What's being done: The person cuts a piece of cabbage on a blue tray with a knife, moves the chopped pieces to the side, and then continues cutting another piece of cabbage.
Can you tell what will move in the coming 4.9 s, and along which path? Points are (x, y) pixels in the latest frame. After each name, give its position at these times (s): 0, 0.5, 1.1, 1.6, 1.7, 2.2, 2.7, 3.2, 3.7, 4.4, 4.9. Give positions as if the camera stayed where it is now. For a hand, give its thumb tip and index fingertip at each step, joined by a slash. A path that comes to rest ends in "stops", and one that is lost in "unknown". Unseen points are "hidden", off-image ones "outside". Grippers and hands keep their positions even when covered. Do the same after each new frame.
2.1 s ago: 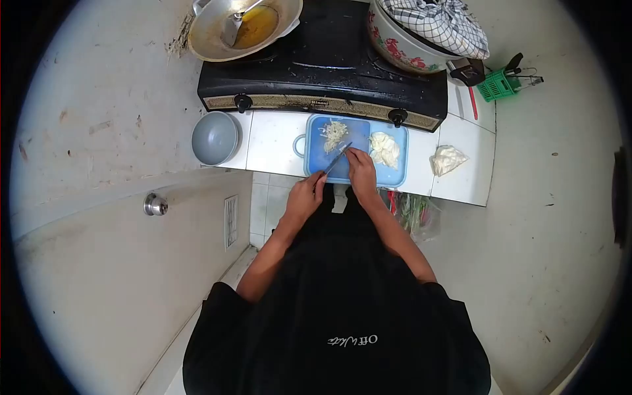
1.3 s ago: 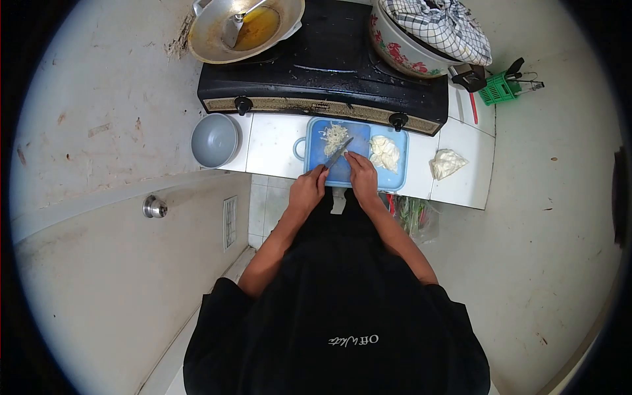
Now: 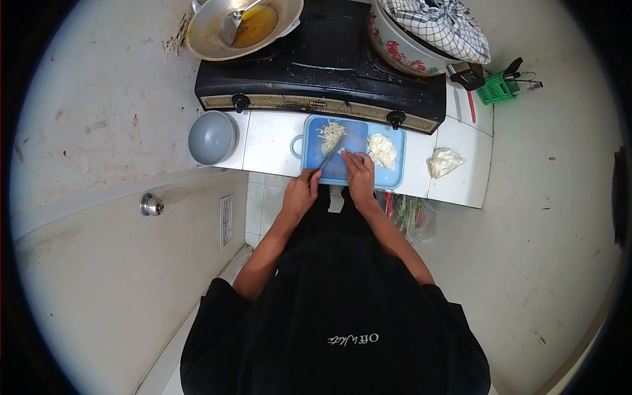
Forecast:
left hand: (319, 172)/(315, 171) (316, 180)/(311, 184) (325, 174)/(319, 176) (325, 182)/(319, 187) (323, 181)/(318, 188) (323, 183)/(318, 189) (323, 175)/(319, 178) (325, 182)/(319, 187) (329, 174)/(324, 176) (328, 182)/(324, 184) (329, 173)/(323, 175)

